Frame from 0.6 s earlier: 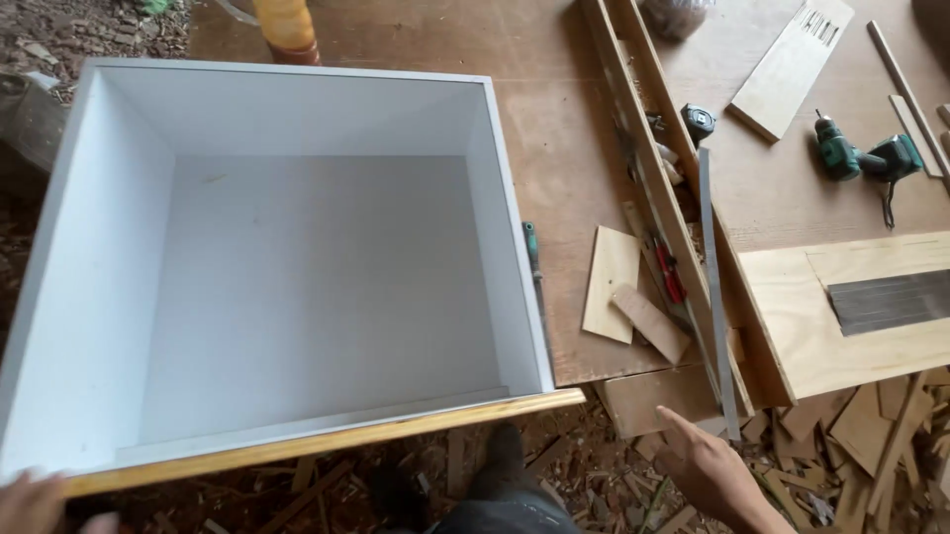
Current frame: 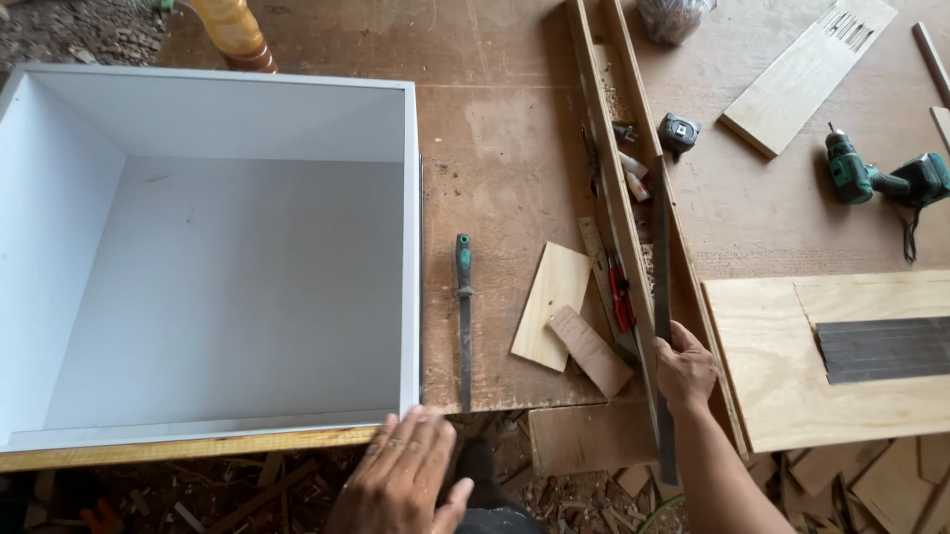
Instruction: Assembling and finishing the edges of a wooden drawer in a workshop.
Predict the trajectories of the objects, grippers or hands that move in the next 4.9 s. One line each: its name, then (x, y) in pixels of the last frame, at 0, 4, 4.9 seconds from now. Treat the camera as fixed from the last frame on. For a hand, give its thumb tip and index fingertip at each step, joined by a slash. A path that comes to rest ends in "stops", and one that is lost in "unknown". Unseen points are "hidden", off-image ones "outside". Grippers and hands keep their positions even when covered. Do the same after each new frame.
red-brown edge banding strip: (662, 314) (183, 491) (26, 494)
left hand: (461, 483)/(435, 418) outside outside
right hand: (658, 339)/(671, 323) (512, 437)/(497, 424) (296, 499)/(295, 475)

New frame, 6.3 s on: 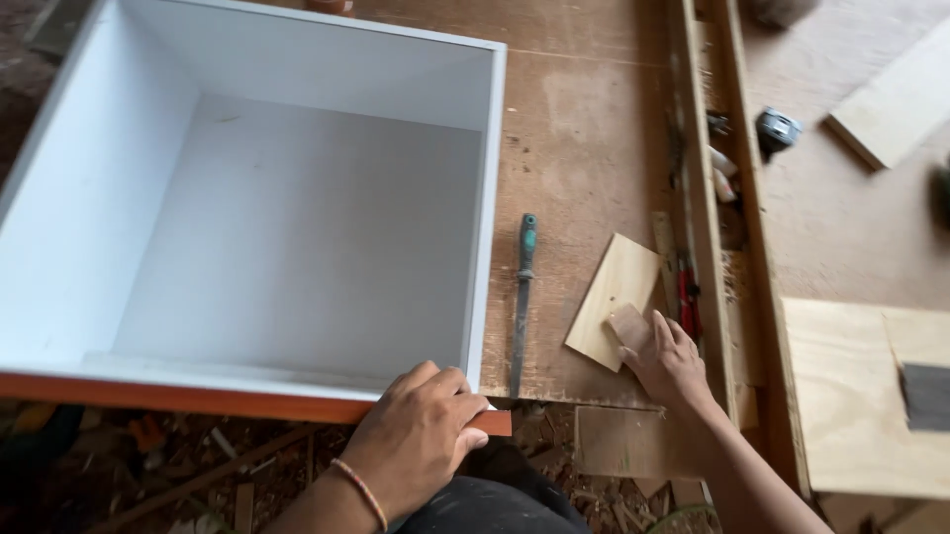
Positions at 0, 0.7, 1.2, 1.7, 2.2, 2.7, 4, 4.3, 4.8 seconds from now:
small wooden block: (641, 341) (561, 426) (460, 413) (368, 389) (616, 418) (404, 417) (137, 397) (23, 400) outside
left hand: (484, 443)/(477, 415) (423, 456)/(330, 413) (303, 446)/(156, 422) (352, 414)/(187, 410) (339, 417)/(160, 412) (242, 430)/(64, 414) (168, 426)/(140, 366) (181, 434)/(158, 365) (107, 454)/(33, 411)
right hand: (621, 354)/(652, 312) (547, 472)/(532, 391) (405, 454)/(430, 397) (307, 433)/(359, 390) (596, 453)/(609, 400) (381, 462)/(403, 403) (82, 443)/(147, 394) outside/(24, 383) outside

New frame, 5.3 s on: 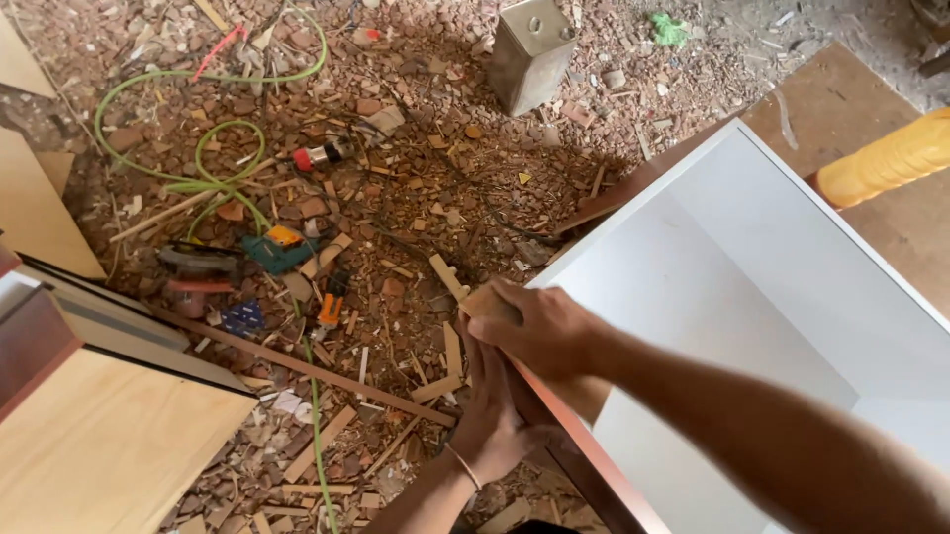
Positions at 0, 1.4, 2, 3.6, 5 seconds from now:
small wooden block: (537, 353) outside outside (570, 323) outside
left hand: (574, 438)/(487, 327) outside/(614, 467) (680, 529)/(592, 401) outside/(552, 451) outside
right hand: (482, 331)/(497, 302) outside outside/(688, 512) (499, 329)/(496, 304) outside

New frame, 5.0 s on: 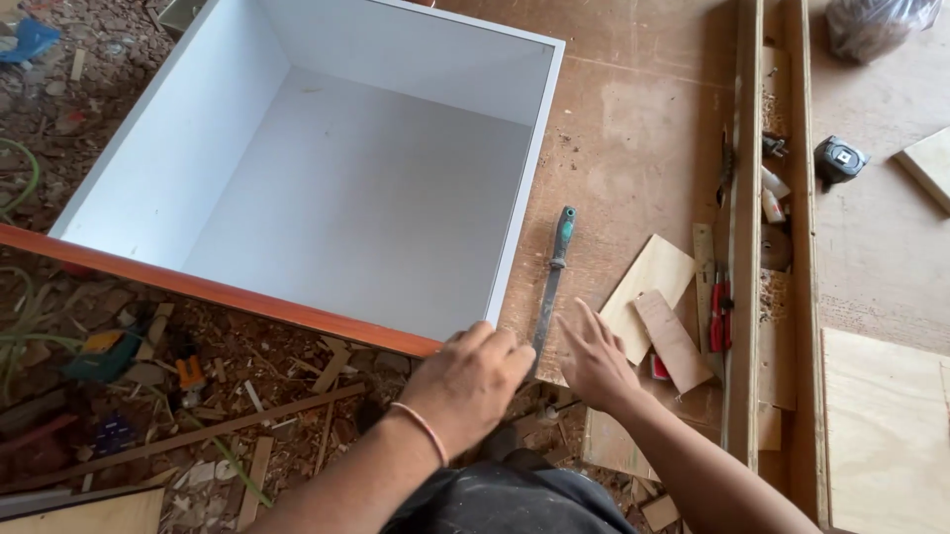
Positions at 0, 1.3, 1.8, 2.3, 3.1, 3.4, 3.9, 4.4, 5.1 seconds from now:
metal file with green handle: (552, 285) (533, 310) (420, 260) (230, 175) outside outside outside outside outside
left hand: (511, 364)/(508, 363) (144, 316)/(157, 302) outside/(11, 236) (33, 306)/(73, 285) (44, 276)/(62, 268) (67, 278)/(75, 276) (85, 287)/(99, 285) (103, 278)/(112, 286) (122, 285)/(128, 287)
right hand: (566, 355)/(566, 307) (565, 327)/(581, 313) unknown

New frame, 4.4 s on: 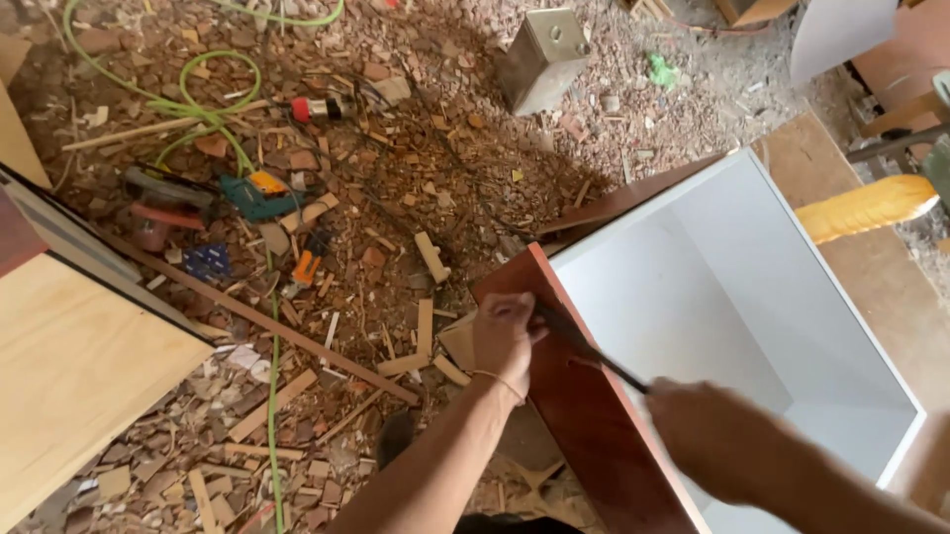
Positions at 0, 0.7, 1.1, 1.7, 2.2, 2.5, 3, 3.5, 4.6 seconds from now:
metal file with green handle: (616, 369) (633, 409) (635, 422) (681, 460) (700, 502) (713, 524) outside outside outside
left hand: (531, 301)/(526, 308) (544, 323)/(547, 327) (550, 333)/(552, 335) (581, 364)/(581, 364) (601, 408)/(604, 411) (619, 427)/(619, 433) (674, 463)/(671, 466) (682, 480)/(677, 481) outside
right hand: (652, 418)/(664, 425) (664, 453)/(681, 465) (677, 470)/(689, 476) (705, 523)/(721, 526) outside outside outside outside outside

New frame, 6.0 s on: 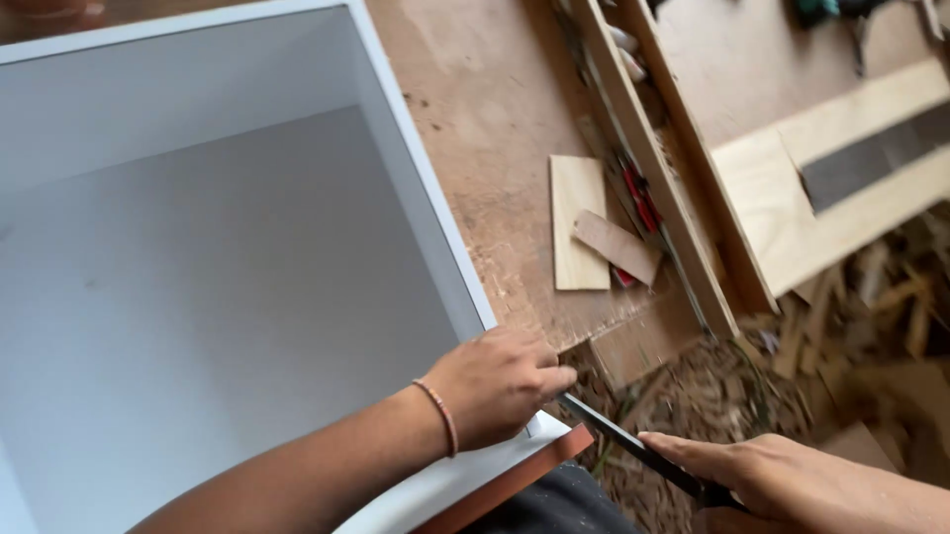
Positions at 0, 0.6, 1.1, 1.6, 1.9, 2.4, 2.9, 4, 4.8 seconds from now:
metal file with green handle: (638, 449) (659, 456) (655, 466) (629, 441) (605, 430) (611, 421) (607, 425) (601, 465) (580, 445)
left hand: (553, 384)/(560, 378) (571, 398)/(556, 404) (565, 397)/(550, 401) (549, 387)/(558, 398) (539, 379)/(526, 390) (552, 365)/(546, 375) (568, 356)/(566, 374) (586, 423)/(575, 423) outside/(329, 507)
right hand: (707, 520)/(645, 437) (752, 530)/(701, 479) outside/(695, 502) (666, 495)/(640, 456) (624, 466)/(602, 435) (624, 462)/(601, 416) (609, 471)/(591, 423) (614, 529)/(607, 469) (590, 494)/(570, 431)

